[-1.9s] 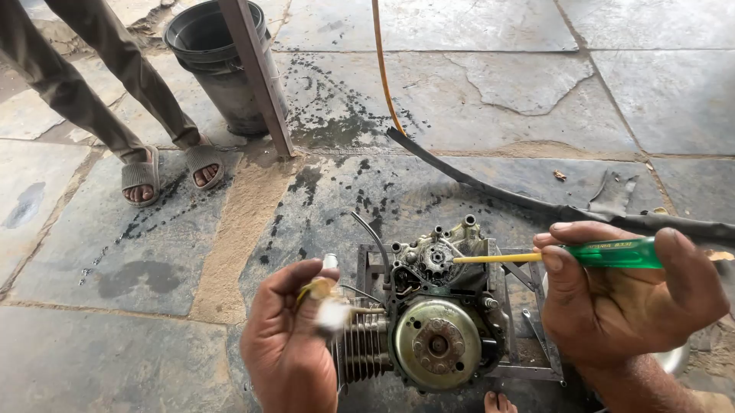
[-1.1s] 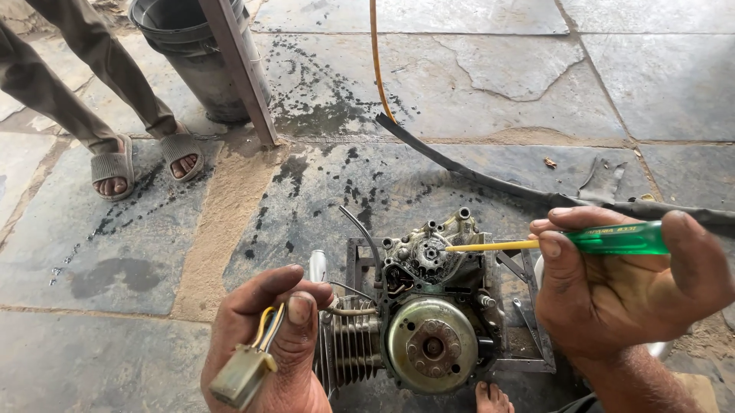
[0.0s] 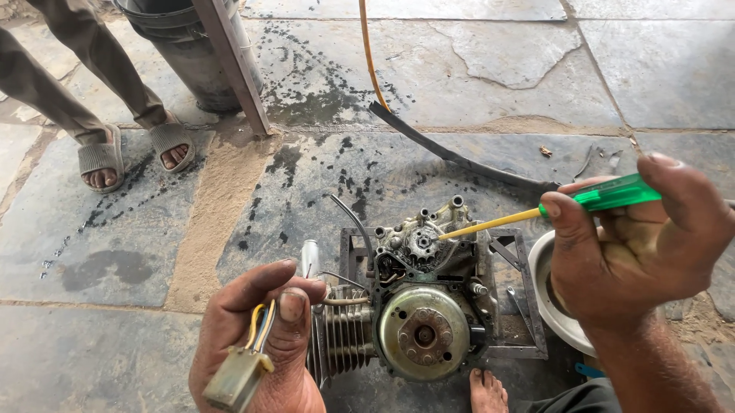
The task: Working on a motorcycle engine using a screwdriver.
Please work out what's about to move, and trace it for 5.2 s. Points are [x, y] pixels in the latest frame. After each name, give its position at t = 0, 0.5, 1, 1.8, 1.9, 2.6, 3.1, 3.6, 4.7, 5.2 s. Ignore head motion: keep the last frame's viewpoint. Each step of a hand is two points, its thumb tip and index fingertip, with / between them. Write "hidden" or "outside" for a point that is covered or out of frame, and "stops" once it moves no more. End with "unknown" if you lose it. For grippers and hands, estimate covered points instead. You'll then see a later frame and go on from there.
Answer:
green-handled screwdriver with yellow shaft: [544, 210] [557, 216] [569, 219] [519, 250] [519, 250] [535, 226] [540, 240] [557, 257] [492, 275] [490, 310]
wiring harness with plastic connector: [264, 321] [265, 326] [272, 324] [278, 330] [278, 327] [288, 327] [391, 334] [347, 338] hidden [334, 336]
left hand: [294, 293]/[276, 273] [293, 295]/[277, 276] [304, 294]/[281, 272] [297, 296]/[287, 275] [296, 298]/[288, 277] [307, 299]/[297, 276] [389, 321]/[370, 301] outside/[405, 409] unknown
right hand: [562, 195]/[657, 164] [580, 202]/[663, 179] [602, 195]/[699, 183] [540, 252]/[586, 231] [527, 248]/[585, 226] [535, 209]/[617, 176] [551, 229]/[659, 176] [589, 243]/[699, 187] [525, 273]/[511, 258] [529, 329]/[508, 299]

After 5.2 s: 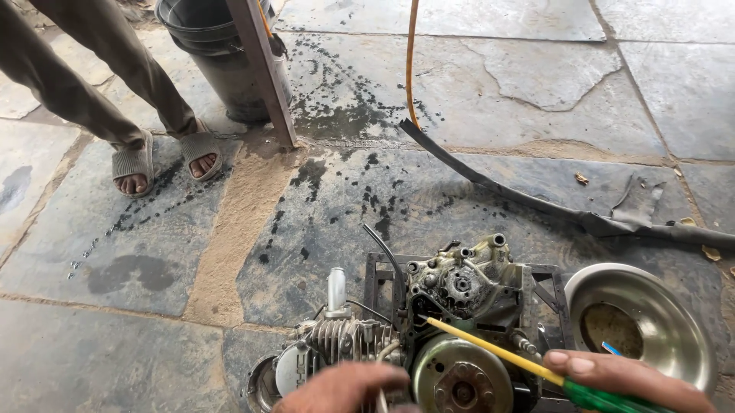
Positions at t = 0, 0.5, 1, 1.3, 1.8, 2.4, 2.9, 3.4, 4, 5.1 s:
green-handled screwdriver with yellow shaft: [551, 376] [509, 389] [540, 374] [551, 370] [552, 362] [525, 368] [520, 382] [535, 385] [522, 385] [623, 335]
wiring harness with plastic connector: [381, 396] outside stops
left hand: outside/[423, 398] [402, 389]/[399, 354] [407, 394]/[405, 352] [404, 391]/[404, 353] outside/[408, 333] [421, 322]/[421, 312] [428, 328]/[422, 310] [426, 327]/[421, 310] [427, 330]/[422, 311] [425, 318]/[420, 293]
right hand: [599, 407]/[574, 366] outside/[553, 394] [558, 404]/[570, 373] [563, 393]/[574, 368] [677, 379]/[586, 341] [619, 386]/[561, 355] outside/[546, 370] [534, 399]/[599, 400] [535, 395]/outside [692, 362]/[682, 352]

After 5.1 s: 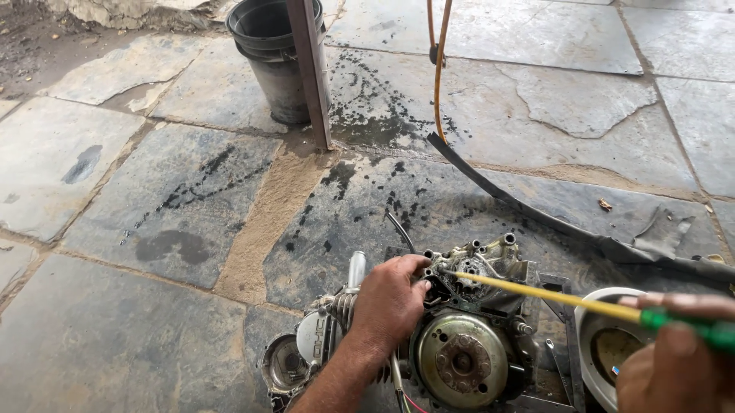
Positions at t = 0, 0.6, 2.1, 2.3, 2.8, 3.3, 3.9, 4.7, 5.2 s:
green-handled screwdriver with yellow shaft: [603, 307] [598, 258] [573, 255] [572, 255] [572, 253] [634, 258] [610, 265] [600, 282] [579, 305]
left hand: [430, 284]/[428, 263] [443, 291]/[441, 279] [426, 288]/[415, 269] [421, 288]/[413, 269] [418, 278]/[416, 266] [425, 274]/[421, 264] [428, 270]/[426, 265] [434, 273]/[431, 263] [428, 278]/[423, 281]
right hand: [659, 330]/[652, 322] [663, 252]/[724, 228] [603, 248]/[661, 219] [607, 247]/[664, 219] [611, 243]/[665, 215] [680, 249]/outside [648, 258]/[725, 236] [620, 286]/[703, 263] [582, 323]/[673, 314]

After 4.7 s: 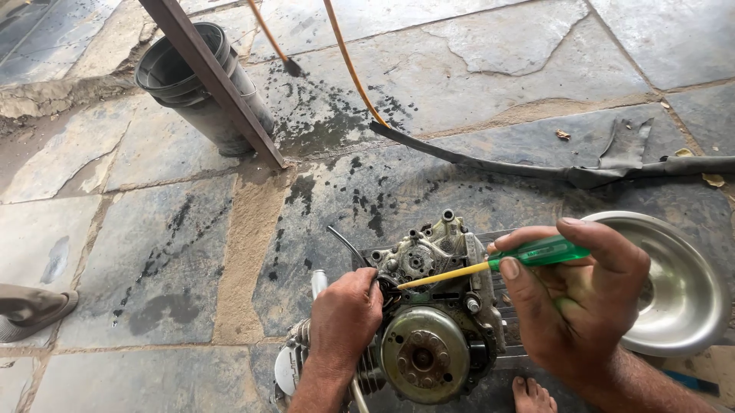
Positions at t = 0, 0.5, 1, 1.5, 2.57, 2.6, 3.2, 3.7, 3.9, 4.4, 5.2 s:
green-handled screwdriver with yellow shaft: [491, 265] [473, 298] [466, 310] [466, 306] [458, 306] [458, 306] [463, 306] [463, 296] [463, 297] [456, 304] [479, 303]
left hand: [378, 282]/[374, 272] [378, 287]/[374, 292] [382, 288]/[380, 278] [376, 291]/[379, 273] [367, 284]/[364, 261] [367, 283]/[365, 261] [368, 284]/[364, 260] [361, 282]/[362, 258] [363, 286]/[360, 257] [365, 284]/[359, 259] [370, 277]/[361, 262]
right hand: [516, 260]/[571, 221] [489, 310]/[546, 288] [483, 330]/[540, 310] [482, 326]/[541, 308] [477, 328]/[525, 305] [477, 327]/[524, 304] [485, 321]/[548, 302] [487, 313]/[538, 291] [486, 313]/[539, 291] [477, 322]/[527, 300] [502, 306]/[565, 282]

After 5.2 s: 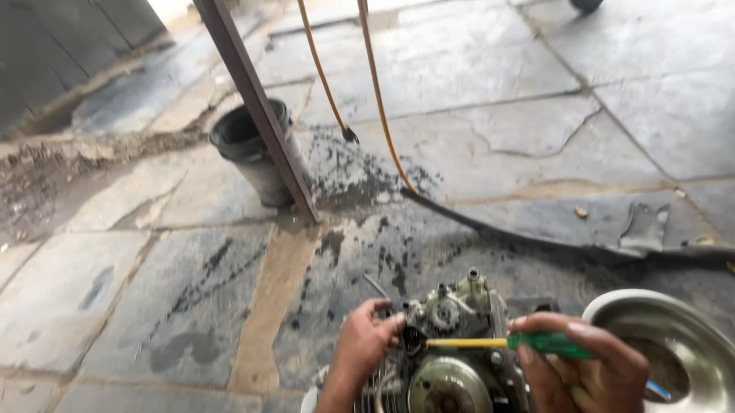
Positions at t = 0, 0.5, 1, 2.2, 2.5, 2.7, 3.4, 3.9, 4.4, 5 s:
green-handled screwdriver with yellow shaft: [508, 342] [504, 340] [498, 345] [508, 328] [488, 330] [480, 333] [472, 332] [457, 328] [457, 333] [472, 348]
left hand: [401, 319]/[392, 305] [402, 331]/[391, 303] [399, 330]/[393, 307] [389, 324]/[380, 307] [392, 327]/[392, 312] [387, 328]/[389, 309] [394, 333]/[389, 315] [395, 335]/[389, 319] [399, 338]/[393, 327] [398, 343]/[393, 331]
right hand: [529, 348]/[585, 324] [524, 338]/[562, 309] [513, 341]/[555, 314] [530, 333]/[590, 299] [507, 340]/[557, 306] [497, 343]/[541, 312] [486, 340]/[524, 313] [475, 341]/[490, 305] [462, 343]/[489, 306] [499, 359]/[527, 320]

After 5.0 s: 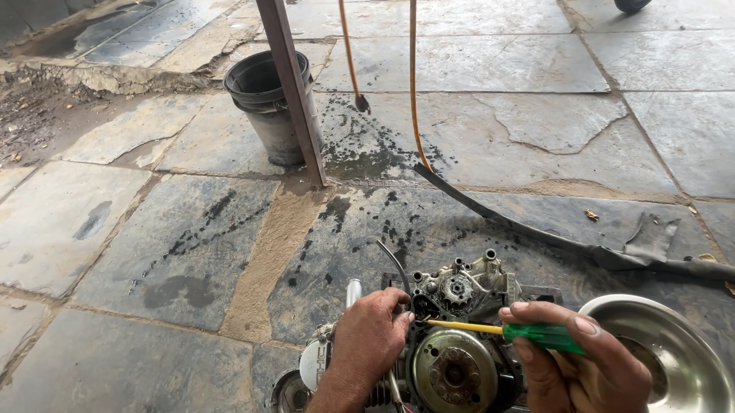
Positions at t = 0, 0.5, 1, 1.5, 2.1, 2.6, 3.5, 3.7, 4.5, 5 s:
green-handled screwdriver with yellow shaft: [504, 330] [486, 329] [476, 313] [516, 291] [552, 278] [569, 275] [520, 300] [524, 299] [557, 297] [641, 262]
left hand: [410, 317]/[405, 305] [410, 317]/[404, 305] [409, 318]/[404, 305] [407, 316]/[403, 304] [405, 314]/[402, 294] [396, 325]/[396, 287] [397, 325]/[392, 284] [398, 328]/[392, 284] [406, 342]/[408, 289] [414, 345]/[428, 317]
right hand: [529, 345]/[572, 310] [505, 341]/[537, 311] [483, 329]/[533, 287] [533, 285]/[595, 243] [578, 271]/[659, 234] [592, 269]/[683, 241] [538, 301]/[611, 258] [545, 297]/[619, 253] [583, 291]/[682, 248] [691, 255]/[680, 260]

